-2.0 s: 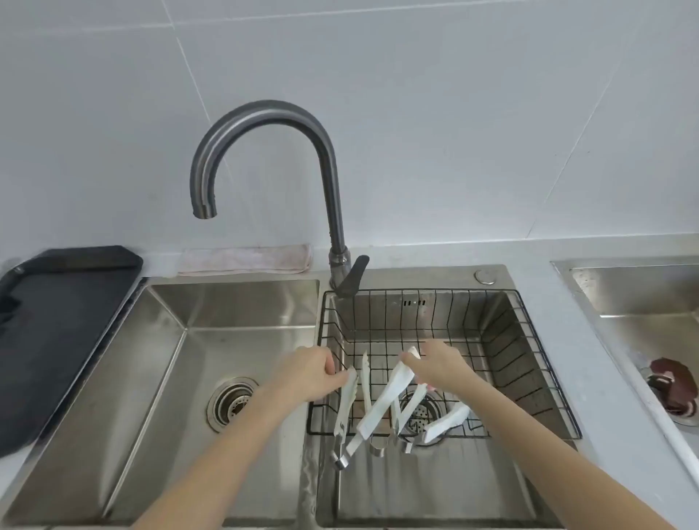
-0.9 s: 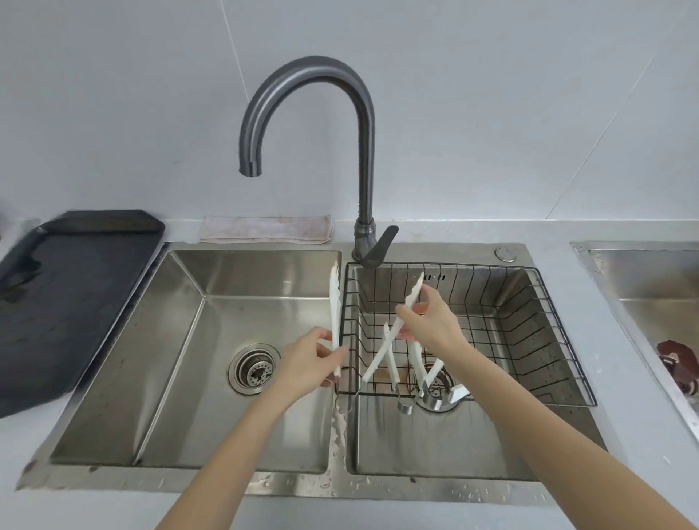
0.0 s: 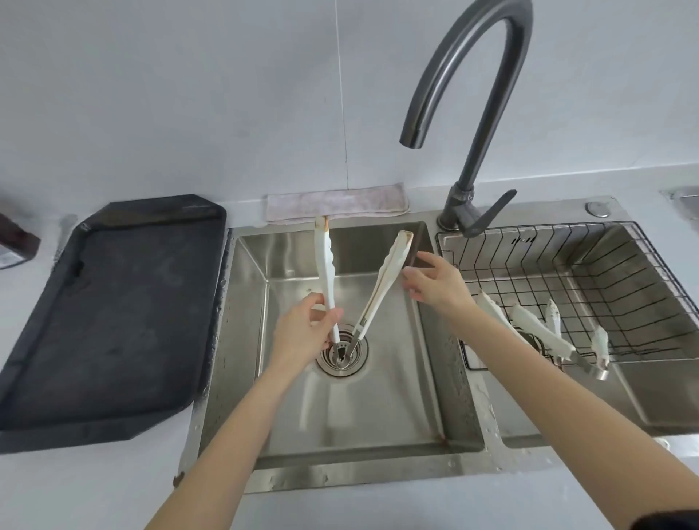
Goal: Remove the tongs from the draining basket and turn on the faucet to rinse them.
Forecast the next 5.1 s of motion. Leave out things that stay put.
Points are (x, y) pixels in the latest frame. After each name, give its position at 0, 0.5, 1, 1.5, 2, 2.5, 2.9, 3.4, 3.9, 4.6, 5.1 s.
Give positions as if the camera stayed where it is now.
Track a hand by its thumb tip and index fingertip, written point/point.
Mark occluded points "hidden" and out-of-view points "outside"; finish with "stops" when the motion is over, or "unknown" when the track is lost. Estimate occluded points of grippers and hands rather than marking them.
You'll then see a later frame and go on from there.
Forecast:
white tongs with metal hinge: (354, 290) (361, 274) (363, 271) (364, 281) (347, 290) (343, 302) (366, 298) (400, 276) (411, 278) (403, 290) (409, 289)
left hand: (338, 308)/(336, 305) (347, 286)/(347, 285) (351, 282)/(352, 280) (351, 296)/(353, 295) (342, 305)/(336, 304) (331, 311)/(335, 316) (353, 311)/(364, 316) (395, 294)/(410, 300) (398, 289)/(402, 292) (386, 240)/(402, 252) (395, 244)/(400, 230)
right hand: (405, 269)/(415, 253) (486, 201)/(524, 185) (501, 199)/(505, 196) (490, 217)/(511, 207) (386, 255)/(367, 260) (378, 257)/(373, 262) (391, 219)/(379, 236) (411, 252)/(400, 260) (432, 256)/(427, 254) (407, 308)/(394, 313) (414, 301)/(399, 302)

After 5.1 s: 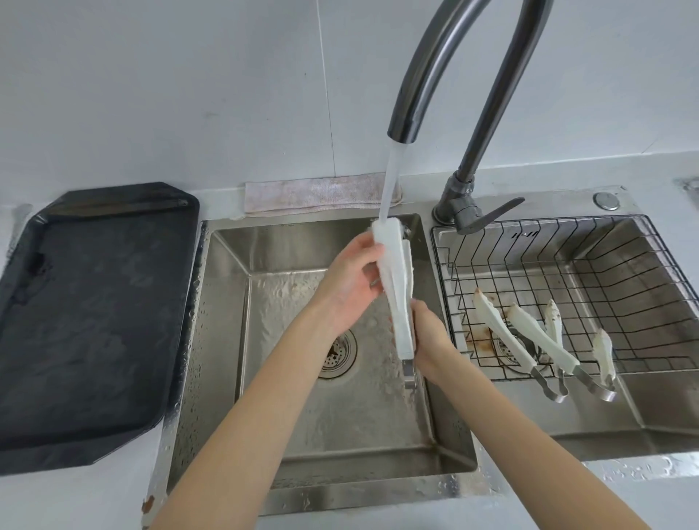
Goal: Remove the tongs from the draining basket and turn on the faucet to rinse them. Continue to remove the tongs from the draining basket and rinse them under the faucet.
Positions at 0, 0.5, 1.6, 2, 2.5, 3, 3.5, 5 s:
white tongs with metal hinge: (400, 297) (354, 296) (358, 342) (362, 350) (360, 354) (364, 366) stops
white tongs with metal hinge: (576, 349) (576, 349) (576, 349) (576, 349) (576, 349) (576, 349) (576, 349) (562, 333)
left hand: (385, 248)/(391, 233) (299, 251)/(307, 244) (336, 338)/(335, 322) (343, 352)/(346, 336) (346, 351)/(340, 339) (369, 337)/(366, 308) (486, 323)/(473, 286) (542, 310)/(511, 287)
right hand: (406, 307)/(390, 308) (367, 264)/(366, 262) (376, 323)/(369, 325) (377, 337)/(377, 336) (376, 338)/(387, 329) (401, 329)/(406, 299) (527, 309)/(523, 275) (574, 310)/(613, 255)

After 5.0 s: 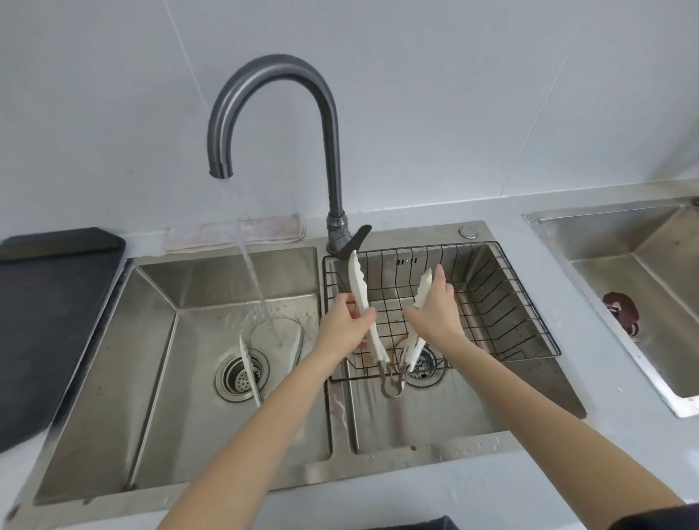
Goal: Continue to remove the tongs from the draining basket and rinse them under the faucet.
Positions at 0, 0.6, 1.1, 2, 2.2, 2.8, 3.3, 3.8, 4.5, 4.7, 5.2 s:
white tongs with metal hinge: (391, 326) (266, 344) (215, 342) (220, 330) (235, 329) (266, 305) (269, 313) (267, 316) (267, 307) (271, 307) (256, 315)
left hand: (371, 307)/(359, 293) (241, 324)/(234, 320) (183, 318)/(191, 321) (207, 319)/(220, 326) (225, 315)/(240, 319) (262, 309)/(273, 310) (248, 291)/(250, 297) (259, 269)/(262, 267) (254, 266)/(252, 244) (252, 252)/(257, 246) (228, 282)/(234, 278)
right hand: (404, 308)/(434, 264) (298, 301)/(299, 298) (246, 290)/(251, 293) (248, 258)/(236, 259) (251, 270)/(247, 269) (262, 266)/(275, 249) (305, 288)/(299, 295) (293, 311)/(279, 322) (304, 297)/(281, 317) (309, 295)/(286, 314) (291, 290)/(280, 296)

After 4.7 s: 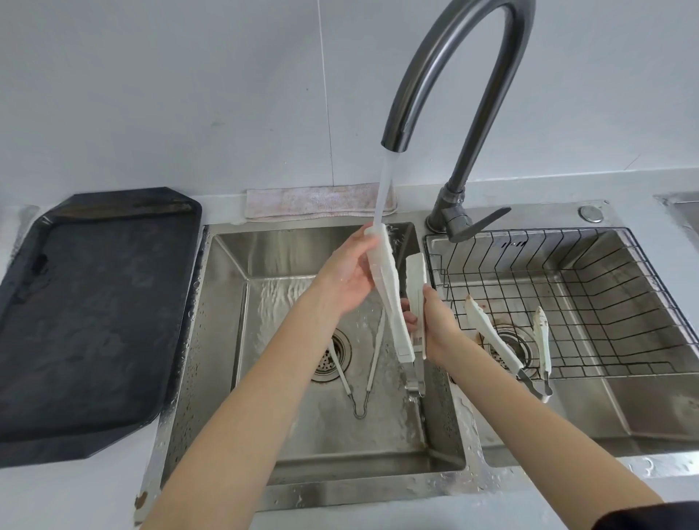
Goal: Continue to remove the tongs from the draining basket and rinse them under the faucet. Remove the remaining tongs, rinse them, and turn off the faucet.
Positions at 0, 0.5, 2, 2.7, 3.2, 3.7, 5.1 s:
white tongs with metal hinge: (402, 303) (384, 311) (355, 378) (355, 388) stops
white tongs with metal hinge: (520, 342) (520, 342) (520, 342) (520, 342) (520, 342) (520, 342) (442, 342)
left hand: (381, 236)/(386, 230) (347, 269)/(351, 264) (335, 365)/(328, 354) (338, 341)/(332, 328) (410, 303)/(403, 285) (507, 310)/(494, 290) (416, 326)/(406, 315)
right hand: (423, 284)/(401, 305) (409, 279)/(397, 284) (382, 353)/(385, 354) (388, 337)/(390, 323) (437, 296)/(430, 269) (546, 316)/(541, 294) (459, 307)/(458, 293)

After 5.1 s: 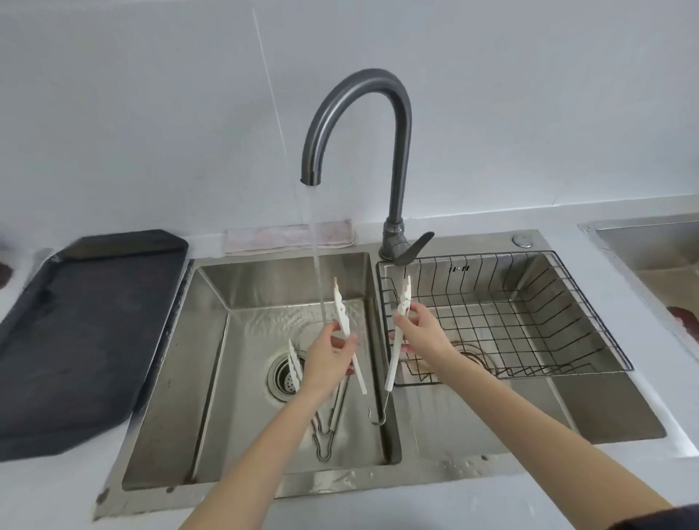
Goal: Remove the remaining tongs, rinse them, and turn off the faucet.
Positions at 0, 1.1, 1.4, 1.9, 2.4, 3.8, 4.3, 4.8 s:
white tongs with metal hinge: (376, 344) (282, 328) (285, 324) (286, 319) (277, 316) (341, 308) (346, 315) (343, 316)
left hand: (352, 330)/(347, 323) (260, 317)/(263, 316) (266, 324)/(269, 326) (266, 317)/(261, 310) (262, 313)/(255, 303) (320, 293)/(321, 297) (328, 279)/(333, 280) (325, 261)/(323, 258)
right hand: (391, 314)/(396, 305) (302, 285)/(298, 288) (307, 265)/(303, 280) (322, 269)/(307, 266) (308, 254)/(304, 262) (360, 276)/(358, 279) (366, 300)/(352, 310) (361, 305)/(350, 316)

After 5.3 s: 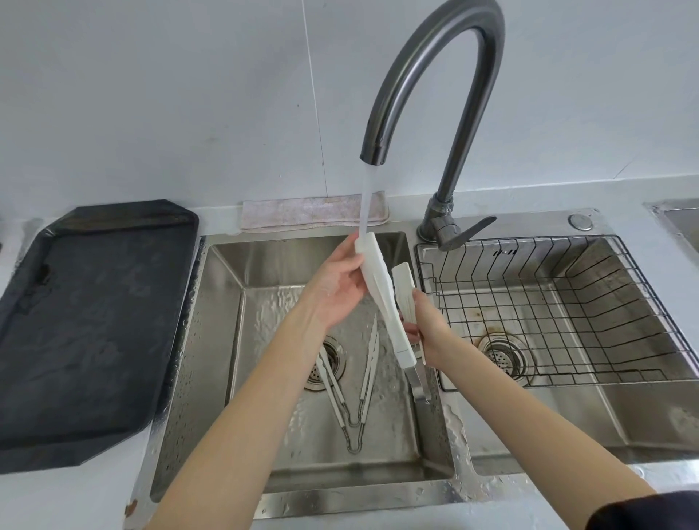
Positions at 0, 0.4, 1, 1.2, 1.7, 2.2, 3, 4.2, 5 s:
white tongs with metal hinge: (351, 372) (351, 372) (351, 372) (351, 372) (351, 372) (351, 372) (351, 372) (345, 285) (328, 281)
white tongs with metal hinge: (349, 397) (349, 397) (349, 397) (349, 397) (349, 397) (349, 397) (349, 397) (348, 310) (330, 301)
white tongs with metal hinge: (395, 308) (388, 309) (348, 298) (349, 319) (346, 378) (348, 403) (352, 402) (346, 326) (329, 321)
left hand: (368, 258)/(369, 231) (349, 249)/(350, 238) (328, 290)/(320, 267) (335, 325)/(309, 281) (329, 375)/(306, 333) (326, 388)/(301, 356) (334, 390)/(320, 369) (336, 287)/(317, 282) (312, 292)/(307, 278)
right hand: (413, 289)/(395, 305) (410, 273)/(397, 280) (359, 254)/(357, 253) (371, 280)/(364, 285) (374, 348)/(369, 354) (377, 369)/(373, 372) (375, 371)/(382, 370) (358, 305)/(359, 286) (339, 287)/(342, 279)

